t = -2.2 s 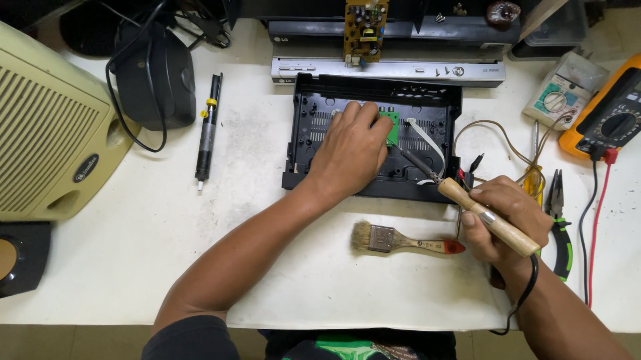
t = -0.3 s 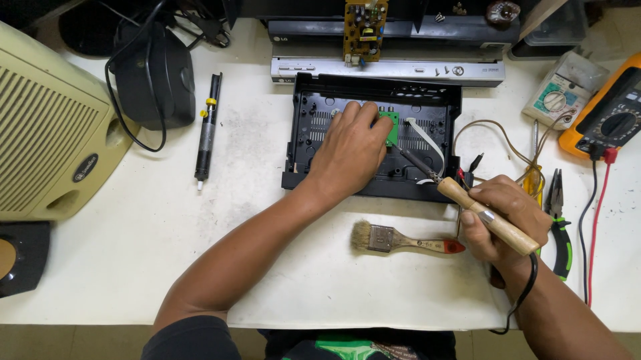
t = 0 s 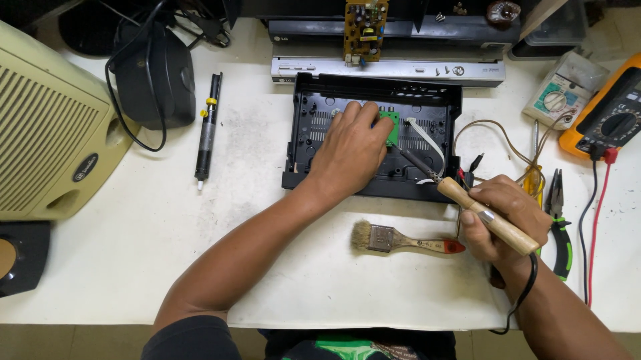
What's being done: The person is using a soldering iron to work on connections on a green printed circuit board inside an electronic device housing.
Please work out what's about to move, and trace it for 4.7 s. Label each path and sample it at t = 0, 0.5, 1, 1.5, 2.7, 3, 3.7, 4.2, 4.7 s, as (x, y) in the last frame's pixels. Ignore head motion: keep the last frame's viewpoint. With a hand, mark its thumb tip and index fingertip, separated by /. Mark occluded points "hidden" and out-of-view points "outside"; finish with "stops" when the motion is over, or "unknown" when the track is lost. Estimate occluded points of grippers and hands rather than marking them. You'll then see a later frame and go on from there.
wooden-handled soldering iron: (466, 200) (466, 200) (466, 200) (466, 199) (467, 199) (468, 199) (473, 198) (473, 187) (476, 180)
blue spool of solder wire: hidden hidden hidden hidden hidden hidden hidden (352, 125) (329, 117)
left hand: (375, 137)/(379, 132) (376, 138)/(379, 133) (377, 136)/(379, 133) (377, 134)/(379, 132) (374, 135)/(380, 133) (375, 135)/(381, 133) (380, 131)/(381, 128) (367, 115)/(365, 117) (346, 103)/(343, 102)
right hand: (468, 207)/(473, 195) (468, 207)/(473, 195) (469, 207)/(474, 194) (470, 208)/(475, 195) (471, 206)/(474, 194) (471, 207)/(476, 193) (477, 207)/(482, 193) (477, 200)/(484, 183) (480, 202)/(492, 175)

